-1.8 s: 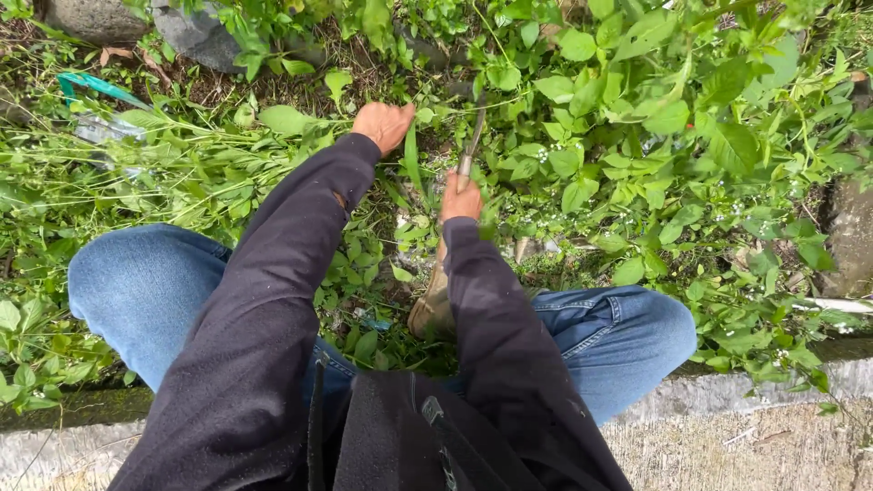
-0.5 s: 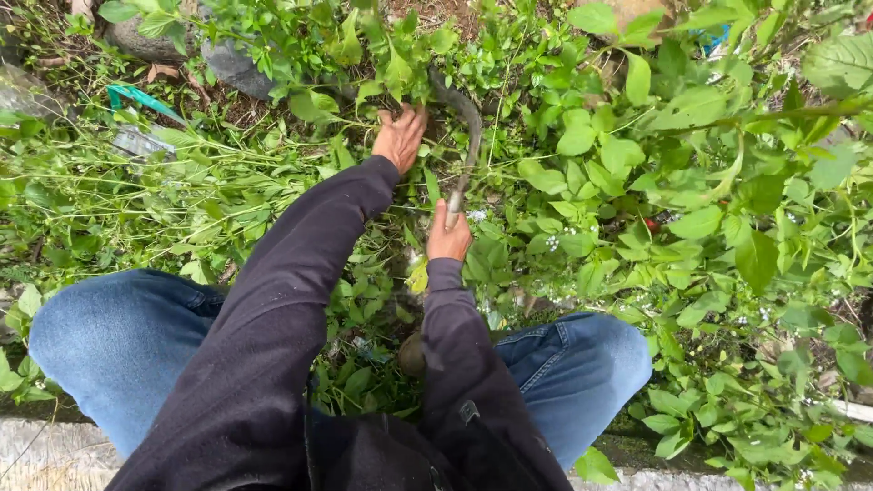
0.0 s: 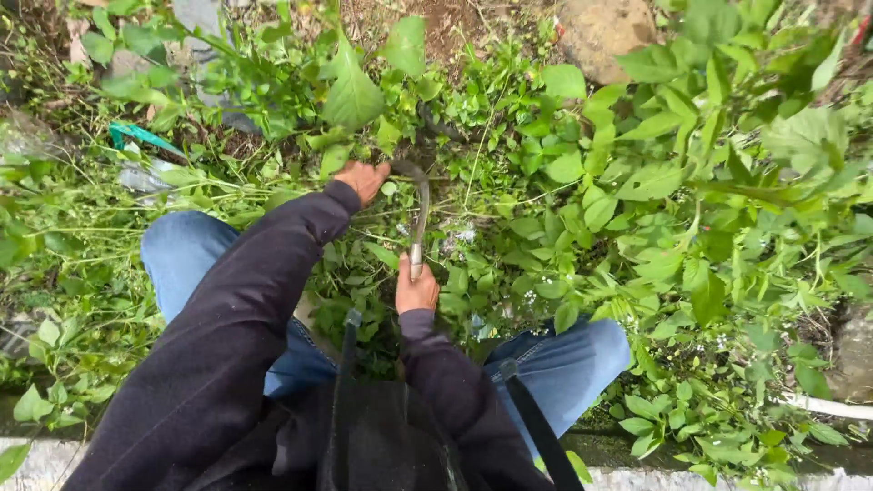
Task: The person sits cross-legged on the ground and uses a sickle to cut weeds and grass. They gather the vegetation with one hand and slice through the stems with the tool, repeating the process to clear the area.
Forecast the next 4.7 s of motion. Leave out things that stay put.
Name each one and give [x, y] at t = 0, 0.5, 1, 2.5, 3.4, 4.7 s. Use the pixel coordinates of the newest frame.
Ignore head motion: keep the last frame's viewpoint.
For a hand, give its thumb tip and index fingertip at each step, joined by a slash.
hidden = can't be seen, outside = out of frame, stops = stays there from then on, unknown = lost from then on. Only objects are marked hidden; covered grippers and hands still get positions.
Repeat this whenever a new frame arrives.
curved sickle with wooden handle: [417, 245] [450, 185] [463, 208] [451, 186] [411, 162] [403, 135]
bunch of long-stemmed leafy weeds: [348, 109] [302, 76] [291, 187] [256, 154] [246, 156] [231, 122]
left hand: [380, 179]/[385, 172] [404, 115]/[419, 92] [391, 133]/[385, 117] [369, 144]/[372, 130] [373, 128]/[380, 108] [338, 97]/[334, 92]
right hand: [411, 253]/[412, 269] [435, 193]/[439, 211] [443, 206]/[441, 217] [429, 215]/[436, 212] [398, 195]/[408, 193] [401, 171]/[410, 160]

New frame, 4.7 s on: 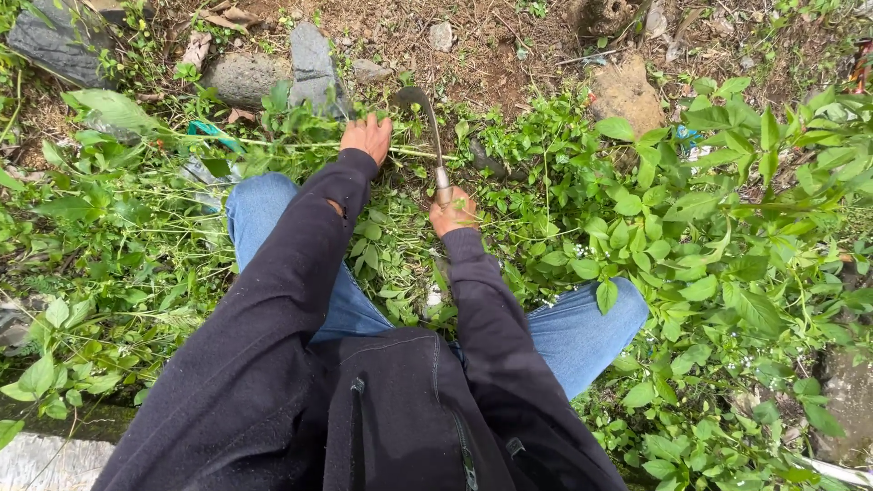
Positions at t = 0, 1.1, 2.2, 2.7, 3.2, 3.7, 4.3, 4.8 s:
curved sickle with wooden handle: [441, 172] [434, 172] [440, 253] [452, 249] [454, 247] [480, 254] [510, 287] [540, 307]
bunch of long-stemmed leafy weeds: [284, 143] [291, 141] [298, 176] [301, 183] [336, 185] [347, 187] [369, 196] [439, 201]
left hand: [383, 136]/[380, 132] [382, 139]/[383, 131] [372, 207]/[384, 200] [388, 217]/[368, 174] [401, 247]/[419, 233] [426, 221]/[445, 208] [449, 229]/[449, 228] [534, 265]/[536, 260]
right hand: [435, 203]/[442, 194] [421, 204]/[423, 203] [440, 288]/[444, 277] [442, 286]/[450, 275] [446, 272]/[451, 268] [454, 274]/[463, 268] [481, 294]/[485, 293] [518, 300]/[521, 304]

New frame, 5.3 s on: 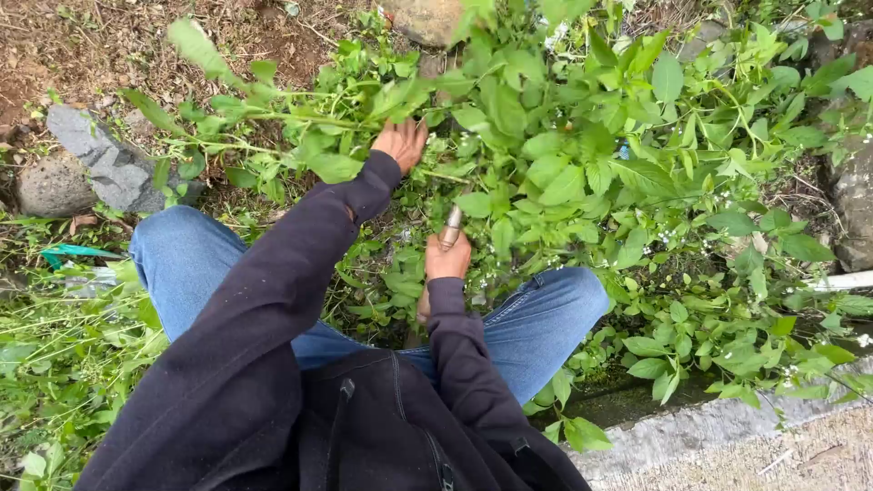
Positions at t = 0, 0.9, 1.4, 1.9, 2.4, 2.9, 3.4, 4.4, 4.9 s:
curved sickle with wooden handle: [454, 215] [432, 244] [439, 217] [437, 191] [429, 239] [466, 213] [475, 212] [583, 209] [523, 195]
bunch of long-stemmed leafy weeds: [321, 125] [309, 139] [275, 135] [276, 156] [274, 129] [285, 143] [305, 146] [350, 220] [213, 261]
tall bushy broad-leaved weed bunch: [587, 123] [587, 123] [587, 123] [587, 123] [587, 123] [587, 123] [587, 123] [587, 123] [474, 87]
left hand: [418, 136]/[427, 118] [401, 155]/[403, 142] [387, 166]/[386, 153] [381, 147]/[380, 141] [370, 136]/[371, 135] [367, 166]/[372, 170] [398, 166]/[399, 174] [450, 245]/[450, 233] [479, 167]/[472, 158]
right hand: [433, 240]/[438, 236] [417, 266]/[425, 261] [417, 245]/[420, 244] [418, 225]/[424, 217] [417, 255]/[422, 254] [440, 242]/[447, 241] [449, 235]/[450, 245] [547, 201]/[555, 208] [513, 216]/[517, 215]

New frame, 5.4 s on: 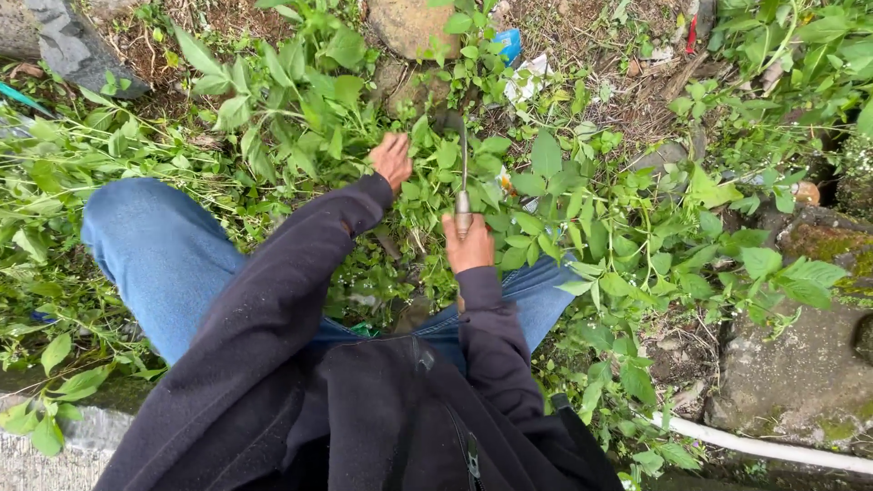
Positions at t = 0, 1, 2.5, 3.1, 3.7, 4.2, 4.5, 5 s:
curved sickle with wooden handle: [462, 199] [469, 223] [406, 219] [418, 221] [414, 150] [403, 108] [402, 148] [397, 177]
tall bushy broad-leaved weed bunch: [300, 109] [249, 132] [195, 112] [179, 111] [139, 85] [170, 58] [136, 85] [148, 114]
left hand: [398, 167]/[397, 157] [382, 192]/[390, 185] [362, 166]/[387, 151] [341, 149]/[347, 147] [333, 99]/[342, 84] [341, 93]/[341, 85] [324, 108]/[326, 105] [335, 123]/[334, 117]
right hand: [450, 223]/[458, 228] [451, 238]/[448, 259] [399, 228]/[410, 243] [400, 230]/[417, 245] [404, 161]/[402, 178] [390, 132]/[399, 157] [395, 157]/[402, 178] [383, 188]/[400, 207]

